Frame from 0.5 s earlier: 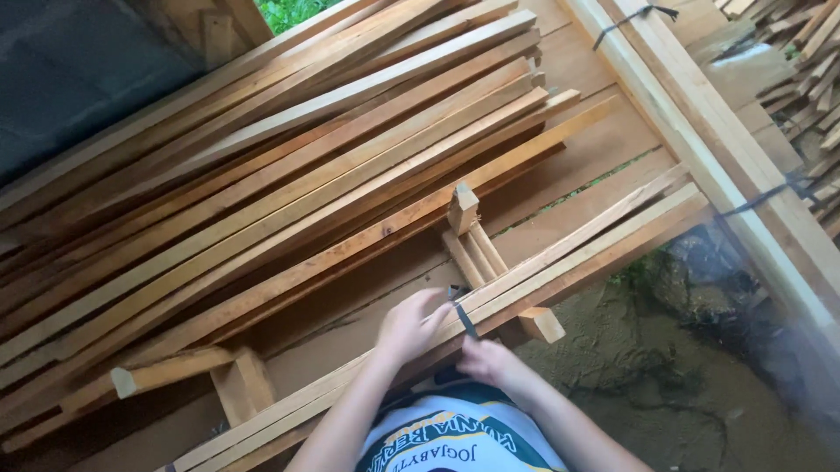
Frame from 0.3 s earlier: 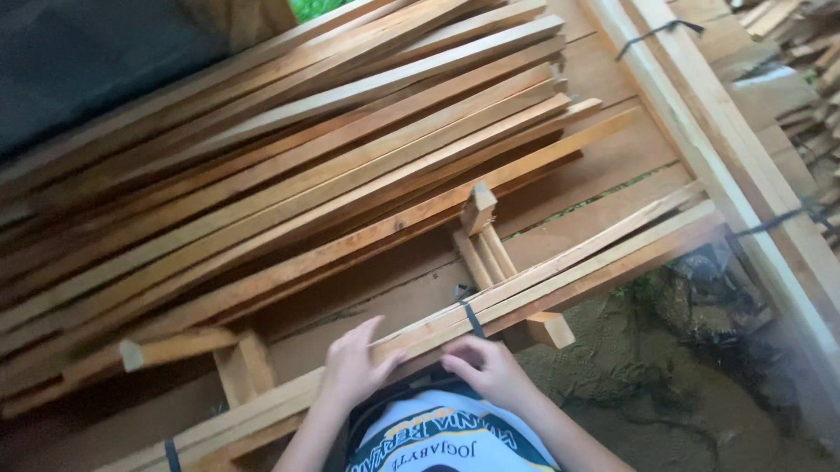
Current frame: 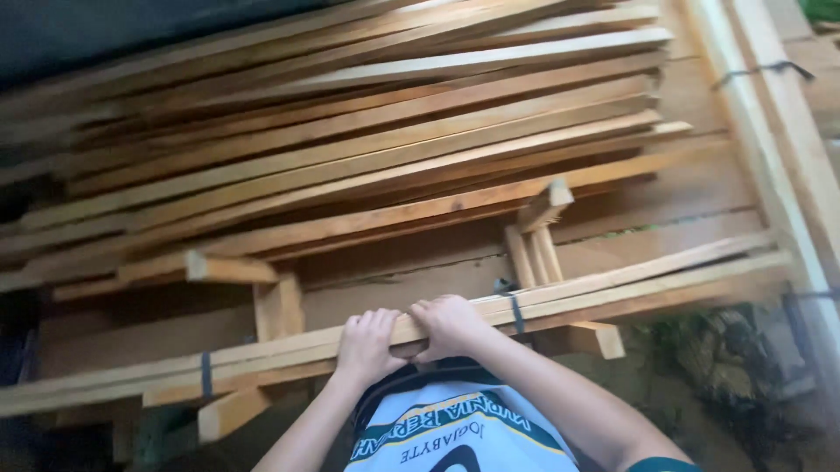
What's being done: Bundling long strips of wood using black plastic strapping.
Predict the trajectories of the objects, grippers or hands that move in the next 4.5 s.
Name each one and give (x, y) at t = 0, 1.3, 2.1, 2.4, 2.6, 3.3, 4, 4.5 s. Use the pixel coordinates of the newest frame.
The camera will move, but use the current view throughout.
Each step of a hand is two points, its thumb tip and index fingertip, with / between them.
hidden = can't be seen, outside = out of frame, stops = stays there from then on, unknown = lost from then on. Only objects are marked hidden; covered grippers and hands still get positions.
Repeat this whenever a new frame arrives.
strapped bundle of thin wood strips: (365, 345) (324, 346) (345, 335) (363, 327) (363, 326) (367, 332) (349, 293) (357, 292)
left hand: (406, 352)/(395, 313) (161, 389)/(211, 366) (201, 402)/(235, 386) (308, 407)/(318, 411) (346, 364)/(342, 360) (345, 331)/(357, 341) (338, 313)/(353, 308) (378, 326)/(390, 350)
right hand: (413, 355)/(424, 319) (147, 354)/(187, 353) (250, 302)/(270, 310) (366, 286)/(388, 296) (362, 299)/(387, 302) (366, 297)/(391, 311) (342, 274)/(388, 268) (384, 253)/(385, 249)

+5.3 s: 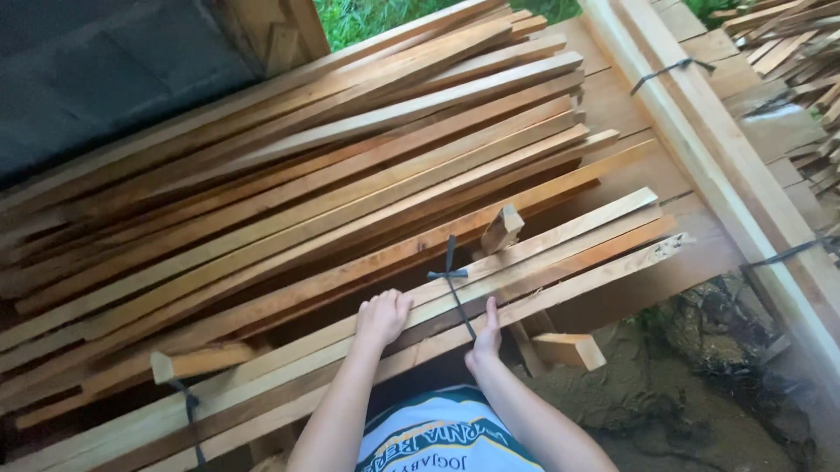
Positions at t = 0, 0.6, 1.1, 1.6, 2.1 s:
left hand: (408, 296)/(402, 302) (427, 317)/(403, 299) (409, 377)/(371, 321) (382, 381)/(374, 336) (377, 365)/(360, 338)
right hand: (494, 292)/(486, 307) (500, 283)/(494, 302) (458, 348)/(462, 358) (408, 367)/(384, 325) (377, 360)/(367, 324)

